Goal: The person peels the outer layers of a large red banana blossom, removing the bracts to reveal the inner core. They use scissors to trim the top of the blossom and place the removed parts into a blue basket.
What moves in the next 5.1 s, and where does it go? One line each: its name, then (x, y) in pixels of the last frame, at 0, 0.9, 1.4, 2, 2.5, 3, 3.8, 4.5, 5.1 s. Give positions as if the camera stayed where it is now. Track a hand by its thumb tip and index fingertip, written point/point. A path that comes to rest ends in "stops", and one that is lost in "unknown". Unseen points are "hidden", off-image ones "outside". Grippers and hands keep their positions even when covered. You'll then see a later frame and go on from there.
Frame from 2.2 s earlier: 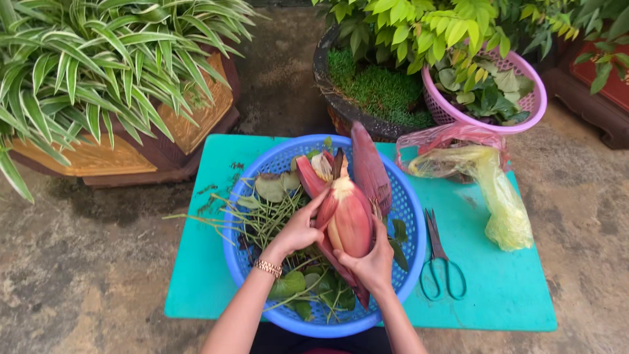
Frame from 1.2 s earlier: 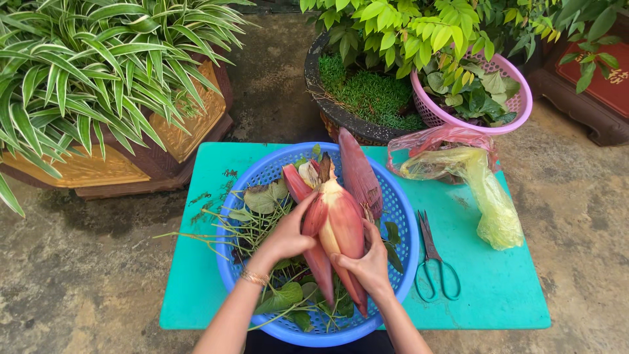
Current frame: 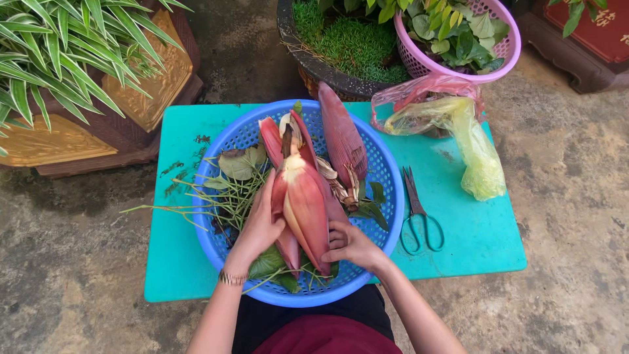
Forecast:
large red banana blossom: (303, 205) (292, 201) (292, 203) (293, 205) (294, 204) (300, 207) (295, 209) (294, 219) (303, 227)
left hand: (281, 219)/(274, 169) (321, 277)/(276, 222) (319, 277)/(275, 222) (318, 278)/(278, 223) (318, 281)/(280, 225) (314, 284)/(279, 224) (308, 194)/(282, 157) (305, 213)/(275, 171) (317, 217)/(279, 179)
right hand: (324, 261)/(319, 230) (320, 258)/(314, 226) (319, 262)/(313, 228) (320, 243)/(322, 214) (315, 202)/(318, 176) (326, 197)/(315, 168) (314, 203)/(315, 167) (321, 213)/(310, 181) (325, 212)/(318, 188)

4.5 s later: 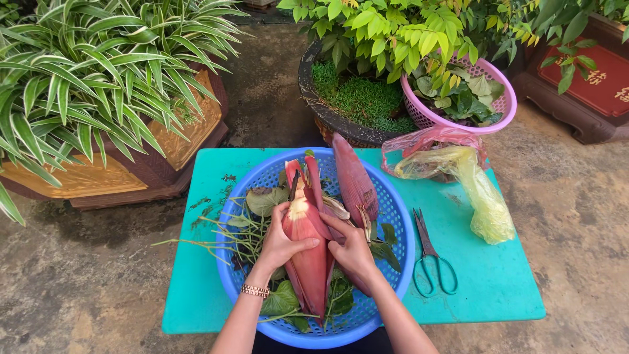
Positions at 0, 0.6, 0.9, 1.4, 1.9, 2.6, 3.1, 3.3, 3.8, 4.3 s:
large red banana blossom: (308, 248) (316, 256) (319, 259) (319, 259) (311, 268) (303, 266) (323, 265) (324, 266) (321, 253) (317, 270)
red banana bract: hidden hidden hidden hidden (344, 248) (368, 224) (382, 243) stops
cluster of pale banana florets: hidden hidden hidden hidden (318, 241) (299, 247) (323, 238) (327, 236) (332, 224) (347, 244)
left hand: (319, 242)/(291, 202) (329, 247)/(295, 210) (331, 251)/(293, 212) (330, 255)/(300, 212) (307, 275)/(297, 219) (289, 245)/(289, 210) (327, 271)/(312, 215) (331, 269)/(318, 219) (338, 257)/(321, 211) (314, 296)/(332, 235)
right hand: (333, 243)/(323, 213) (337, 243)/(331, 220) (329, 246)/(318, 213) (346, 240)/(328, 214) (334, 236)/(328, 212) (374, 210)/(376, 190) (314, 253)/(318, 224) (326, 248)/(323, 226) (336, 234)/(335, 219) (356, 259)/(353, 263)

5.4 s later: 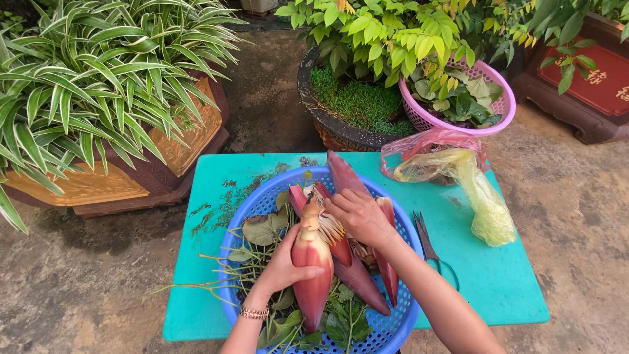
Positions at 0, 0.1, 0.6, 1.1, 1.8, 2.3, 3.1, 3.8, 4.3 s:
large red banana blossom: (312, 265) (313, 266) (302, 269) (297, 251) (313, 226) (328, 230) (348, 239) (355, 251) (298, 250)
red banana bract: hidden hidden hidden hidden hidden (310, 231) (294, 217) (261, 212) (297, 229)
left hand: (320, 271)/(307, 222) (327, 272)/(311, 225) (319, 265)/(297, 230) (301, 236)/(282, 213) (330, 297)/(311, 247) (301, 274)/(282, 238) (271, 234)/(278, 202) (251, 215)/(247, 200) (292, 223)/(294, 206)
right hand: (337, 218)/(326, 203) (339, 218)/(328, 201) (351, 188)/(351, 180) (303, 306)/(327, 247) (324, 264)/(324, 241) (323, 281)/(328, 246) (346, 294)/(351, 258) (368, 304)/(356, 275) (353, 256)/(356, 252)

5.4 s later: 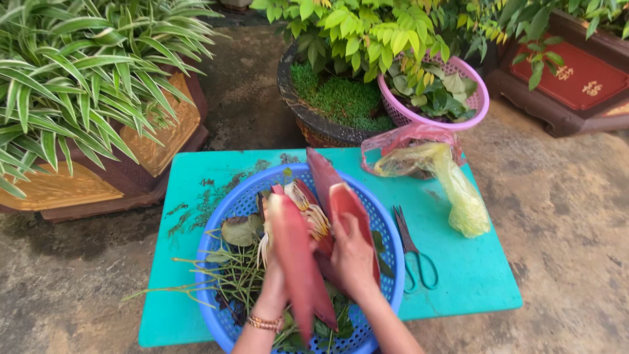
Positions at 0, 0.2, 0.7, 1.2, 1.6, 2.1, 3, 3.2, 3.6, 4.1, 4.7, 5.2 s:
large red banana blossom: (283, 254) (283, 254) (283, 254) (283, 254) (283, 254) (283, 254) (283, 254) (283, 254) (283, 254) (304, 254) (306, 258) (313, 259)
red banana bract: (351, 218) (339, 222) (335, 248) (333, 247) (335, 245) (346, 250) (361, 248) (366, 246) (382, 227) (432, 211) (429, 217) (429, 217)
red banana bract: (293, 258) (310, 251) (316, 251) (323, 247) (325, 245) (338, 251) (357, 250) (362, 248) (379, 229) (431, 213) (428, 219) (428, 219)
left hand: (298, 229)/(309, 218) (311, 237)/(318, 222) (316, 231)/(318, 222) (327, 233)/(315, 211) (329, 232)/(311, 207) (330, 234)/(313, 210) (343, 219)/(339, 207) (344, 223)/(343, 212) (383, 268)/(385, 265) (298, 250)/(273, 230) (289, 239)/(274, 239) (290, 238)/(279, 226)
right hand: (329, 245)/(334, 214) (321, 254)/(318, 228) (336, 234)/(342, 203) (342, 221)/(342, 205) (337, 232)/(337, 213) (349, 246)/(347, 213) (363, 226)/(372, 226) (363, 222)/(369, 222) (384, 222)/(388, 213) (428, 224)/(441, 217) (309, 304)/(329, 258) (318, 308)/(334, 255)

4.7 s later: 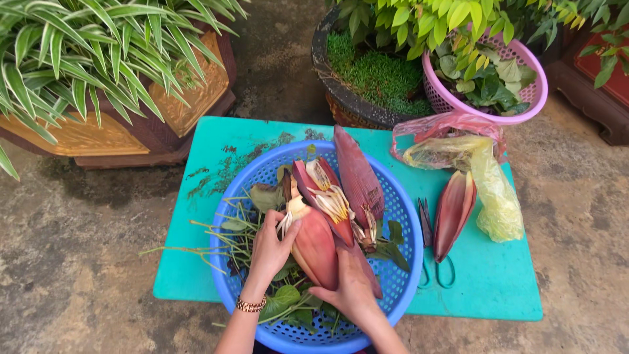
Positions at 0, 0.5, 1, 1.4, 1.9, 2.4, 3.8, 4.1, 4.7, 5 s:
large red banana blossom: (314, 246) (322, 247) (330, 248) (337, 256) (343, 246) (342, 254) (303, 225) (311, 227) stops
left hand: (299, 224)/(283, 223) (300, 223)/(289, 210) (297, 217)/(294, 204) (275, 198)/(275, 188) (319, 212)/(319, 203) (303, 217)/(308, 212) (290, 215)/(287, 201) (285, 208)/(292, 201) stops
right hand: (313, 291)/(338, 247) (322, 297)/(344, 245) (330, 303)/(351, 242) (339, 313)/(344, 253) (338, 297)/(359, 242) (352, 311)/(348, 254) (339, 276)/(341, 250) (354, 260)/(346, 254) (354, 275)/(347, 259) (347, 277)/(342, 263)

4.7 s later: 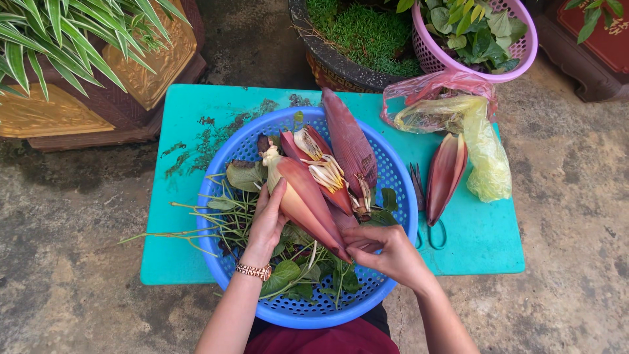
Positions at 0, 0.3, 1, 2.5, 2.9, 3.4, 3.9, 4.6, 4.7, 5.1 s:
large red banana blossom: (305, 202) (304, 202) (303, 202) (313, 201) (312, 207) (316, 206) (319, 211) (313, 222) (307, 218) (302, 210)
pale pink banana bract: hidden hidden hidden hidden hidden hidden (339, 206) (355, 197) (366, 189) (374, 177)
left hand: (279, 183)/(282, 175) (280, 183)/(281, 175) (286, 185)/(279, 175) (329, 224)/(291, 179) (326, 229)/(292, 186) (330, 214)/(295, 191) (330, 219)/(296, 192) (295, 233)/(289, 179) (282, 221)/(287, 177) (316, 208)/(285, 176)
right hand: (355, 250)/(346, 234) (347, 252)/(341, 238) (345, 245)/(344, 238) (351, 226)/(338, 191) (350, 226)/(337, 194) (337, 208)/(331, 186) (338, 195)/(332, 179) (370, 190)/(370, 175) (386, 184)/(387, 170) (400, 185)/(399, 169)

